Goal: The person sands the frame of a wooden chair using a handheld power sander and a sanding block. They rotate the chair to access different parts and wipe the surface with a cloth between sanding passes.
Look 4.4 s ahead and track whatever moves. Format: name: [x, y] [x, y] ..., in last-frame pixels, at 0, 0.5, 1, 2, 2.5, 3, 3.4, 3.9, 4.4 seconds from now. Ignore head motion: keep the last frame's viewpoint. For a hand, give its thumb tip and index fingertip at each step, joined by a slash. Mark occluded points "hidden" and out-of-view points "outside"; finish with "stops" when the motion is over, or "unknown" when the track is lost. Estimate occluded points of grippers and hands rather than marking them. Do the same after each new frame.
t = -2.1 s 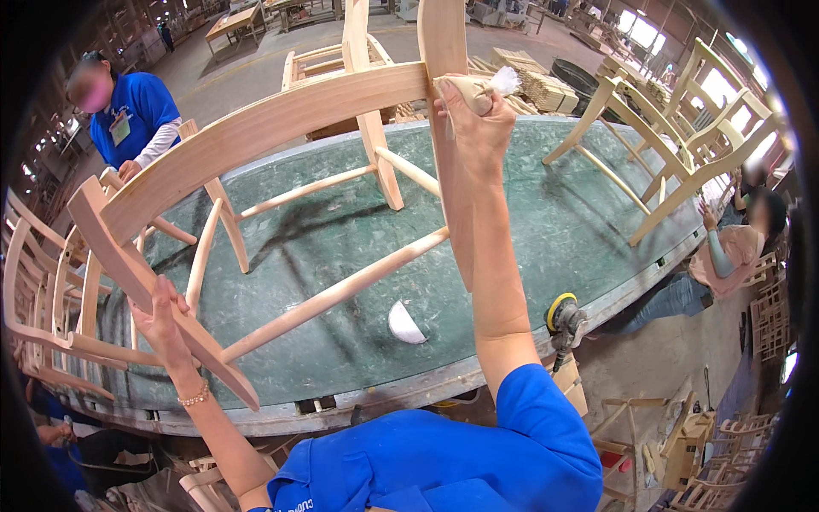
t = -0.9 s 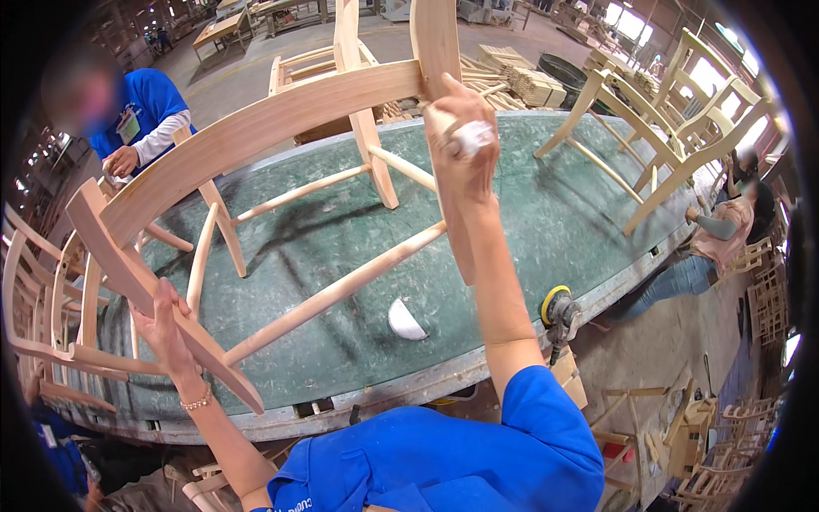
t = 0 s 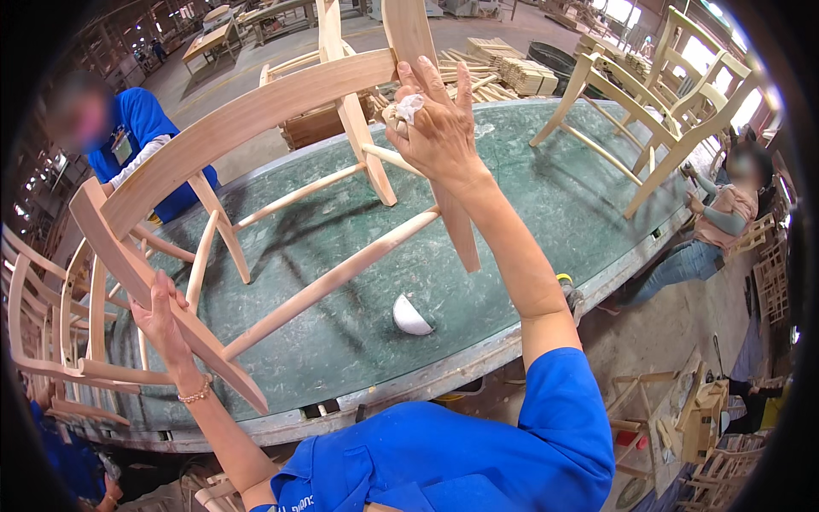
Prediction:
wooden chair frame: [271, 111] [267, 107] [259, 121] [274, 139] [268, 116] [266, 94] [270, 109] stops
small plastic bag of wood filler: [404, 111] [402, 101] [496, 270] [442, 359] [442, 352] stops
folded half-round sandpaper: [409, 316] [409, 316] [409, 316] [409, 316] [418, 297] [400, 46] [387, 42] [395, 73] [386, 42]
left hand: [157, 275]/[153, 271] [154, 266]/[153, 269] [156, 242]/[153, 241] [151, 237]/[148, 237] [155, 234]/[154, 237] [161, 243]/[157, 244] [157, 242]/[149, 239] stops
right hand: [391, 121]/[401, 98] [390, 115]/[398, 91] [480, 265]/[472, 264] [433, 362]/[442, 356] [413, 306]/[412, 286] [402, 50]/[410, 23] [392, 51]/[394, 29] [392, 78]/[394, 56] [389, 46]/[389, 26]

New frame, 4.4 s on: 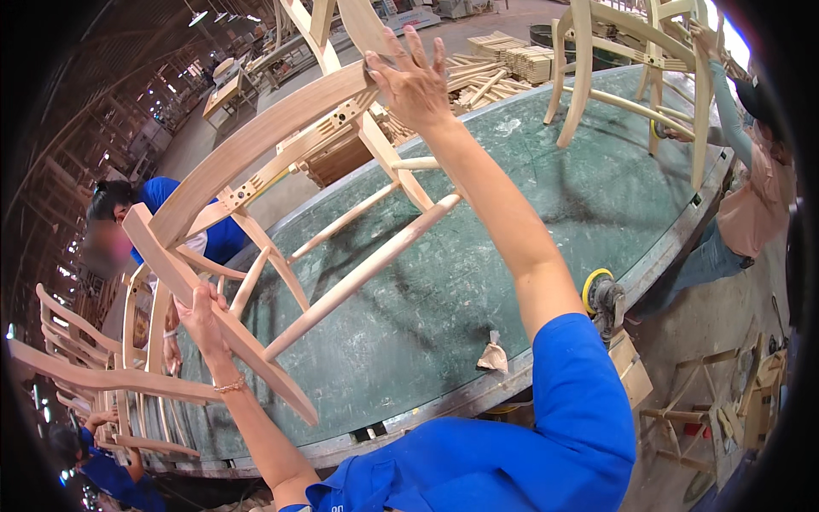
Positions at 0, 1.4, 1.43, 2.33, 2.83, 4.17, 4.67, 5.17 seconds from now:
wooden chair frame: [287, 156] [280, 167] [280, 169] [275, 177] [303, 153] [314, 138] stops
small plastic bag of wood filler: [493, 357] [493, 357] [493, 357] [493, 357] [493, 357] [404, 168] [385, 90] [383, 85]
folded half-round sandpaper: [370, 72] [512, 329] [504, 337] [443, 378] [529, 324] [538, 302] stops
left hand: [203, 282]/[195, 280] [198, 262]/[196, 269] [199, 263]/[196, 270] [211, 268]/[205, 273] [193, 208]/[191, 213] [194, 241]/[195, 251] [189, 248]/[183, 250] [186, 243]/[191, 256]
right hand: [375, 75]/[369, 56] [512, 321]/[514, 304] [501, 328]/[501, 312] [440, 380]/[435, 369] [519, 327]/[531, 306] [403, 173]/[395, 187] [392, 86]/[386, 81] [391, 75]/[388, 69]

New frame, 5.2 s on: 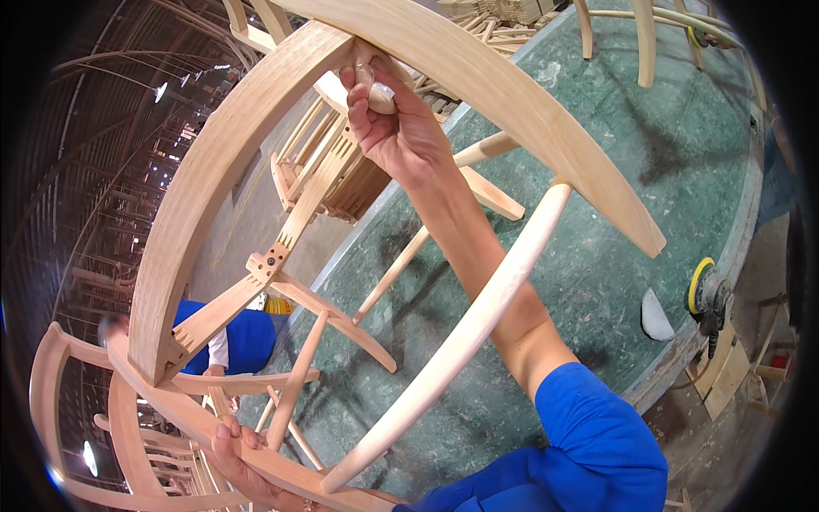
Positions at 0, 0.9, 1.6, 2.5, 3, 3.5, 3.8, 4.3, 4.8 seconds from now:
wooden chair frame: [315, 192] [315, 192] [316, 192] [314, 191] [310, 197] [298, 209] [275, 224] [242, 262] [233, 268]
small plastic bag of wood filler: [376, 87] [386, 88] [394, 91] [407, 133] [395, 122] [386, 136] [396, 121] [375, 120] [509, 324]
left hand: [209, 425]/[223, 433] [208, 427]/[224, 436] [209, 429]/[225, 437] [210, 428]/[224, 437] [215, 425]/[218, 419] [216, 423]/[212, 413] [217, 417]/[210, 393] [220, 420]/[205, 399] [229, 414]/[212, 390]
right hand: [384, 63]/[373, 55] [388, 59]/[370, 56] [392, 59]/[380, 59] [387, 135]/[397, 86] [389, 118]/[374, 50] [391, 126]/[366, 54] [404, 113]/[392, 34] [390, 117]/[379, 29] [508, 332]/[505, 291]

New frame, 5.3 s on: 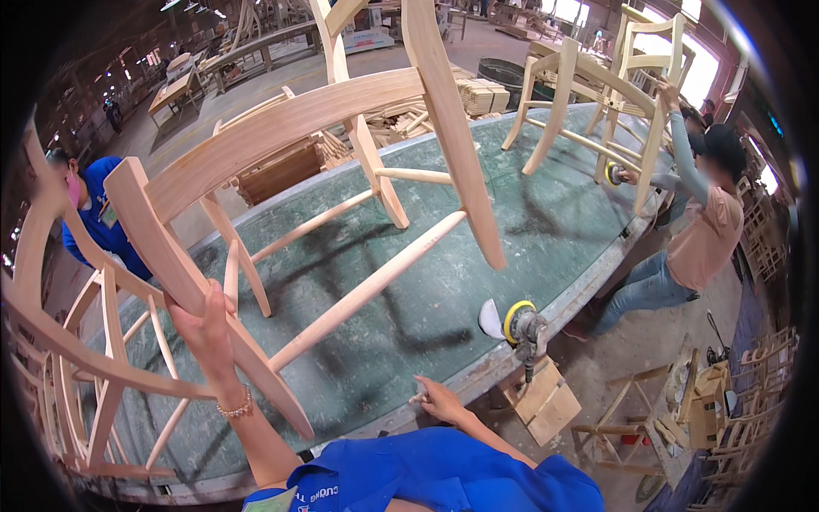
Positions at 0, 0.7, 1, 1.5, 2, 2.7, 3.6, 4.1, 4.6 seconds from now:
wooden chair frame: [294, 124] [311, 147] [295, 139] [320, 196] [447, 204] [373, 272] [338, 182] [343, 137] [345, 130]
left hand: [214, 282]/[186, 267] [235, 319]/[216, 310] [236, 292]/[218, 284] [281, 357]/[268, 339] [322, 303]/[310, 290] [206, 381]/[195, 366] [268, 378]/[265, 386] [269, 382]/[265, 388] [278, 389]/[272, 394]
right hand: [421, 403]/[417, 375] [445, 381]/[452, 378] [417, 381]/[412, 383] [318, 437]/[303, 409] [560, 358]/[564, 359] [509, 347]/[510, 343] [512, 259]/[515, 245] [514, 260]/[518, 250] [517, 273]/[521, 256]

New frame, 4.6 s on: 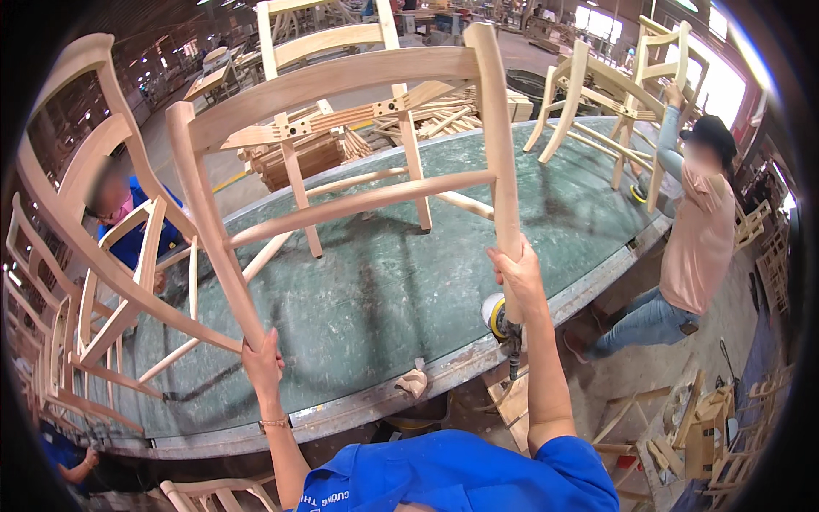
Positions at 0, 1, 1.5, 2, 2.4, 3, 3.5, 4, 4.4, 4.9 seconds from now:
wooden chair frame: [348, 122] [367, 163] [389, 196] [426, 220] [405, 162] [387, 214] [406, 231] [526, 220] [533, 167] [531, 118]
folded half-round sandpaper: [490, 306] [490, 306] [490, 306] [490, 306] [490, 306] [490, 306] [490, 306] [490, 306] [490, 306] [593, 258]
left hand: [273, 330]/[267, 336] [373, 389]/[353, 379] [372, 360]/[366, 356] [343, 252]/[336, 244] [296, 258]/[287, 251] [295, 182]/[295, 180] [381, 176]/[377, 168] [454, 172]/[450, 170] [460, 168]/[454, 175] [453, 144]/[444, 152]
right hand: [490, 250]/[500, 238] [374, 390]/[365, 366] [476, 371]/[482, 360] [536, 342]/[543, 331] [548, 305]/[549, 300] [527, 379]/[526, 382] [525, 368]/[518, 379] [581, 264]/[581, 260] [569, 255]/[571, 252] [597, 259]/[590, 249]

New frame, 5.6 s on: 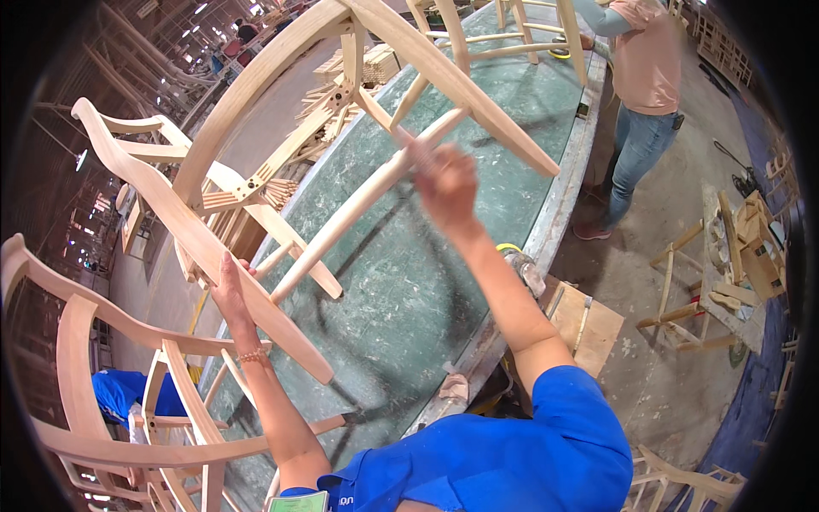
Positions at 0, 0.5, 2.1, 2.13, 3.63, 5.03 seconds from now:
wooden chair frame: [292, 147] [297, 144] [303, 142] [304, 135] [281, 140] [350, 144]
folded half-round sandpaper: [415, 152] [408, 135] [422, 128] [444, 109] [442, 122] [455, 155]
left hand: [224, 252]/[233, 256] [225, 236]/[231, 241] [227, 237]/[232, 241] [229, 237]/[234, 241] [232, 242]/[243, 245] [369, 245]/[346, 245]
right hand: [402, 169]/[396, 138] [395, 137]/[397, 109] [409, 147]/[395, 124] [413, 144]/[403, 119] [422, 139]/[430, 111] [456, 164]/[449, 154]

